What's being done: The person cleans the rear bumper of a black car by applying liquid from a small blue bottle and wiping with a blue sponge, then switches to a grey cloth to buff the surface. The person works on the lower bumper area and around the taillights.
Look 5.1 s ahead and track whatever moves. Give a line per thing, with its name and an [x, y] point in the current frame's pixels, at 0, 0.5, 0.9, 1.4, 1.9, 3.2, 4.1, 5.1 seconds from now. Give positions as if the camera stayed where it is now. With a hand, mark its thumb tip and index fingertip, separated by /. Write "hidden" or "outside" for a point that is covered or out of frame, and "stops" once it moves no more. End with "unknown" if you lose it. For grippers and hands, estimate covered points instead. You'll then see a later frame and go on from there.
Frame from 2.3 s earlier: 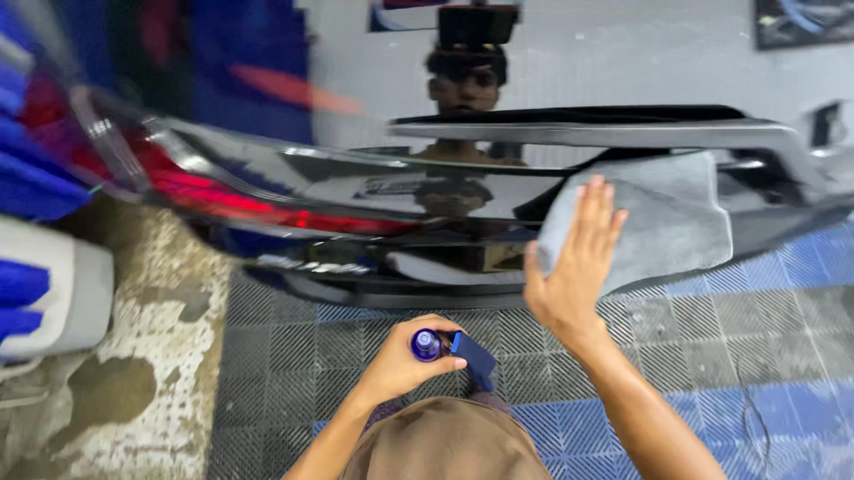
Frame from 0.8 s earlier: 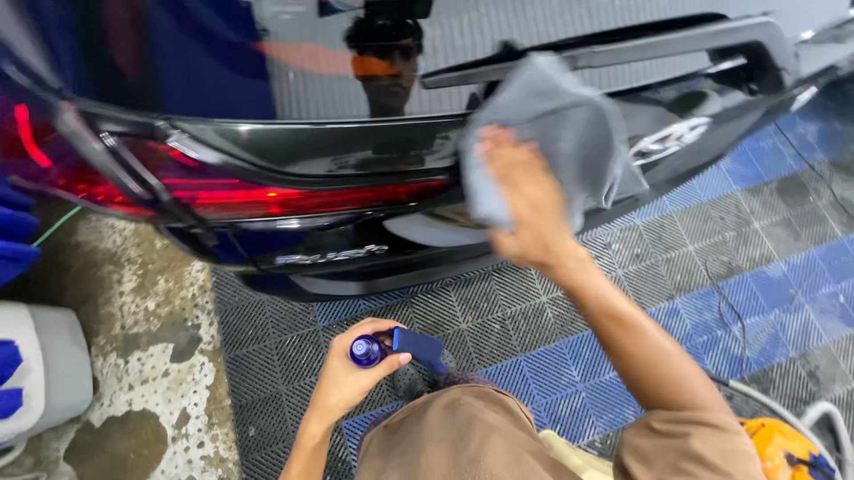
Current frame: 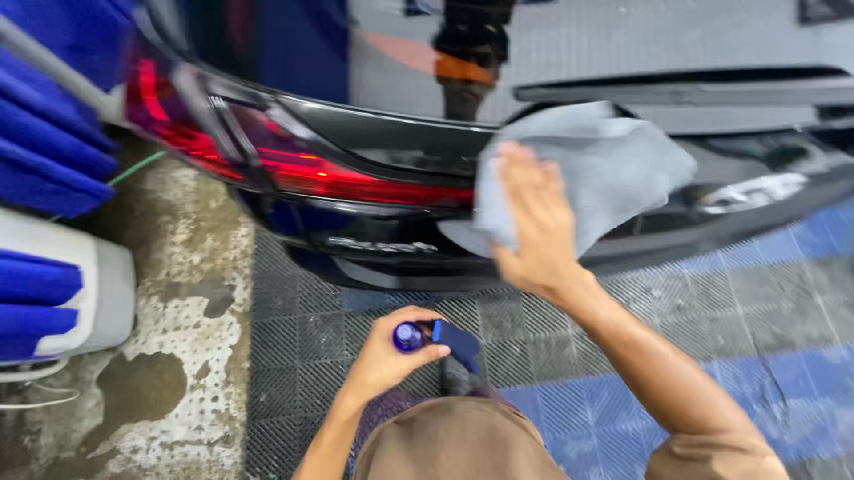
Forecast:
grey microfiber cloth: [587, 176] [506, 124] outside [597, 237] [502, 250] [623, 230] [612, 225] [720, 197]
small blue bottle: [407, 337] [411, 331] [440, 333] [419, 333] [375, 339] [415, 331] [466, 320] [456, 327]
blue applicator sponge: [456, 343] [464, 340] [489, 348] [467, 349] [426, 354] [460, 352] [509, 343] [500, 345]
left hand: [446, 353]/[442, 325] [452, 348]/[451, 321] [475, 355]/[477, 330] [453, 358]/[456, 330] [413, 358]/[415, 333] [448, 356]/[452, 332] [497, 346]/[500, 324] [489, 349]/[490, 324]
right hand: [490, 232]/[506, 158] [446, 221]/[429, 135] [768, 190]/[834, 145] [538, 234]/[584, 202] [452, 275]/[460, 232] [608, 230]/[613, 217] [601, 227]/[595, 216] [615, 219]/[671, 172]

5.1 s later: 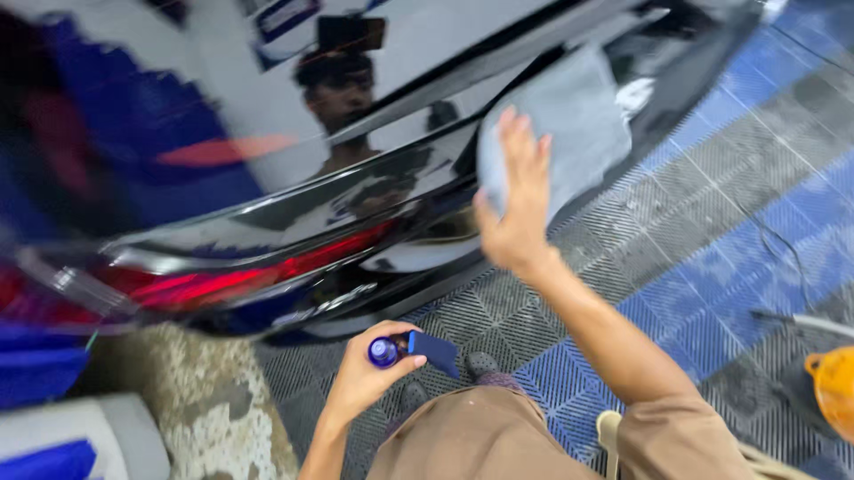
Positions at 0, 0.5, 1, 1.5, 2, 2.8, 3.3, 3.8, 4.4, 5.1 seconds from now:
grey microfiber cloth: [560, 133] [246, 170] [604, 109] [508, 184] [361, 262] [531, 189] [392, 251] [489, 177] [546, 151] [653, 96]
small blue bottle: [383, 352] [325, 375] [341, 370] [328, 376] [282, 403] [291, 392] [311, 373] [326, 370] [366, 348] [386, 333]
blue applicator sponge: [432, 351] [376, 364] [393, 365] [378, 372] [332, 390] [342, 381] [362, 361] [378, 362] [416, 347] [434, 334]
left hand: [422, 360]/[417, 334] [364, 375]/[355, 348] [381, 379]/[378, 351] [367, 386]/[362, 356] [321, 405]/[313, 377] [331, 395]/[325, 367] [351, 379]/[345, 351] [367, 374]/[361, 347] [405, 358]/[402, 332] [424, 340]/[421, 318]
right hand: [479, 190]/[507, 126] [211, 297]/[139, 216] [555, 129]/[586, 67] [453, 255]/[437, 201] [353, 292]/[332, 272] [500, 199]/[489, 159] [387, 290]/[372, 240] [430, 225]/[432, 173] [505, 173]/[513, 155] [629, 106]/[624, 94]

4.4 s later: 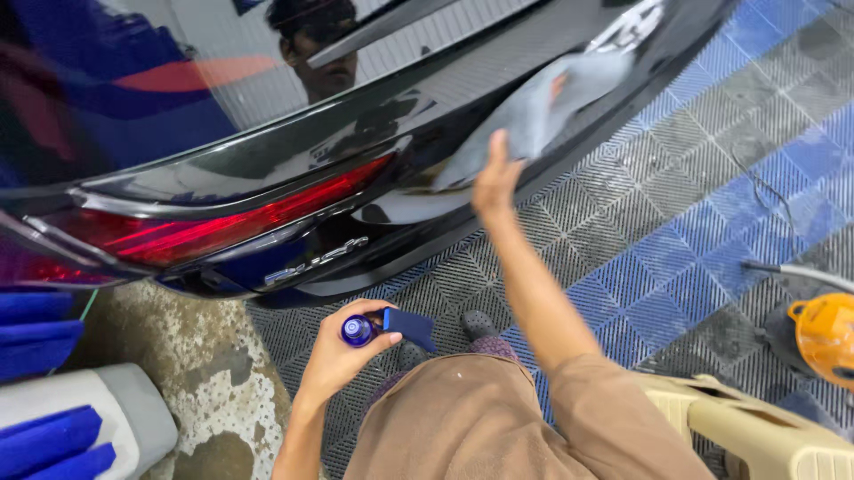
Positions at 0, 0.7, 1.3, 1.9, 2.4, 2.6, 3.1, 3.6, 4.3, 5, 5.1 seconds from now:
grey microfiber cloth: [536, 113] [646, 51] [488, 97] [172, 167] [533, 83] [346, 139] [213, 126] [585, 49] [534, 273] [589, 230] [643, 162]
small blue bottle: [356, 331] [376, 314] [369, 328] [282, 390] [327, 363] [311, 353] [307, 344] [396, 322] [468, 260] [440, 173] [440, 176]
blue applicator sponge: [408, 327] [426, 312] [414, 327] [292, 347] [331, 328] [314, 321] [318, 306] [414, 288] [530, 287] [514, 198] [515, 201]
left hand: [398, 339]/[393, 312] [416, 319]/[411, 296] [407, 336]/[401, 306] [296, 376]/[280, 340] [334, 359]/[326, 319] [315, 354]/[305, 315] [328, 327]/[307, 296] [423, 308]/[409, 276] [515, 301]/[518, 252] [494, 204]/[493, 168] [495, 201]/[494, 167]
right hand: [493, 138]/[500, 118] [622, 61]/[616, 49] [409, 173]/[421, 90] [178, 303]/[72, 229] [472, 136]/[500, 54] [301, 222]/[276, 142] [191, 255]/[118, 173] [540, 119]/[546, 47] [564, 291]/[561, 291] [676, 195]/[617, 159] [709, 141]/[671, 101]

